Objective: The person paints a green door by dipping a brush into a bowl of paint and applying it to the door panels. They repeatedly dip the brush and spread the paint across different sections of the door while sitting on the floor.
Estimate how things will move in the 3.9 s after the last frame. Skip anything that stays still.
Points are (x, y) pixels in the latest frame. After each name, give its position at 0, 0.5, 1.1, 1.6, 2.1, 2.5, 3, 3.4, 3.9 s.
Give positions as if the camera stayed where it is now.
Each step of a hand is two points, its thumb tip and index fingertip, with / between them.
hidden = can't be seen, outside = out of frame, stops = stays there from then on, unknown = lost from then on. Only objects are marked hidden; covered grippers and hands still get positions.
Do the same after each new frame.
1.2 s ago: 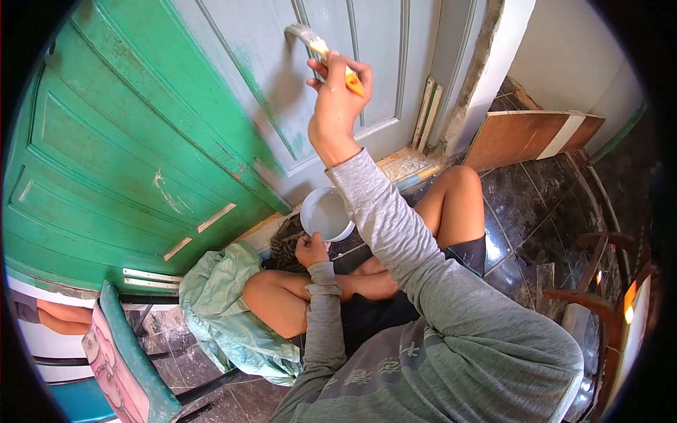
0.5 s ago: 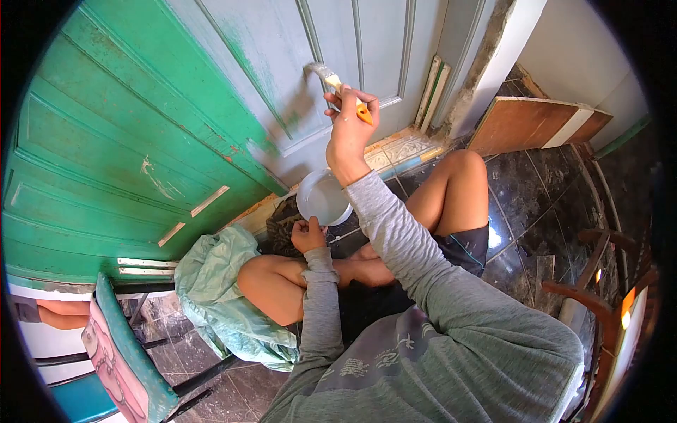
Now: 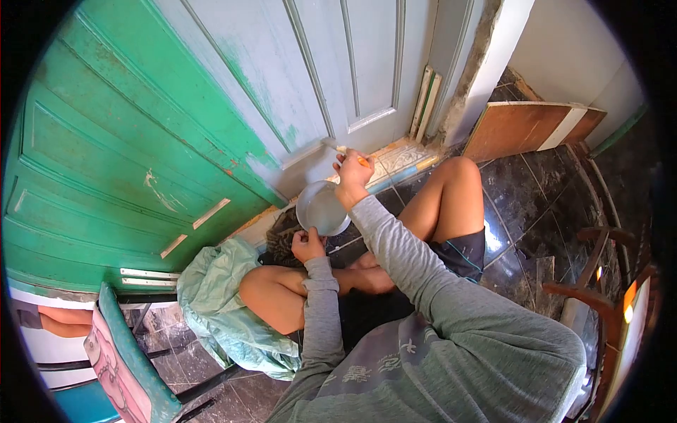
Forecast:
paintbrush with orange-yellow handle: (347, 153) (354, 131) (356, 130) (355, 113) (321, 132) (352, 104) (361, 116) (356, 106) (364, 105)
right hand: (348, 146)/(356, 150) (357, 132)/(363, 135) (360, 129)/(366, 135) (359, 111)/(364, 119) (325, 139)/(328, 141) (359, 110)/(364, 116) (368, 119)/(373, 125) (367, 113)/(373, 118) (370, 104)/(375, 110)

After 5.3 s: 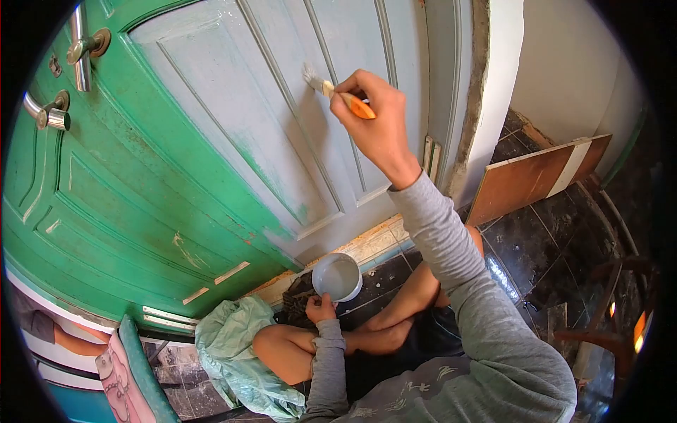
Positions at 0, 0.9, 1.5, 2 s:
paintbrush with orange-yellow handle: (334, 92) (357, 116) outside (286, 80)
right hand: (336, 96)/(346, 94) (363, 127)/(373, 126) outside (300, 84)/(290, 80)

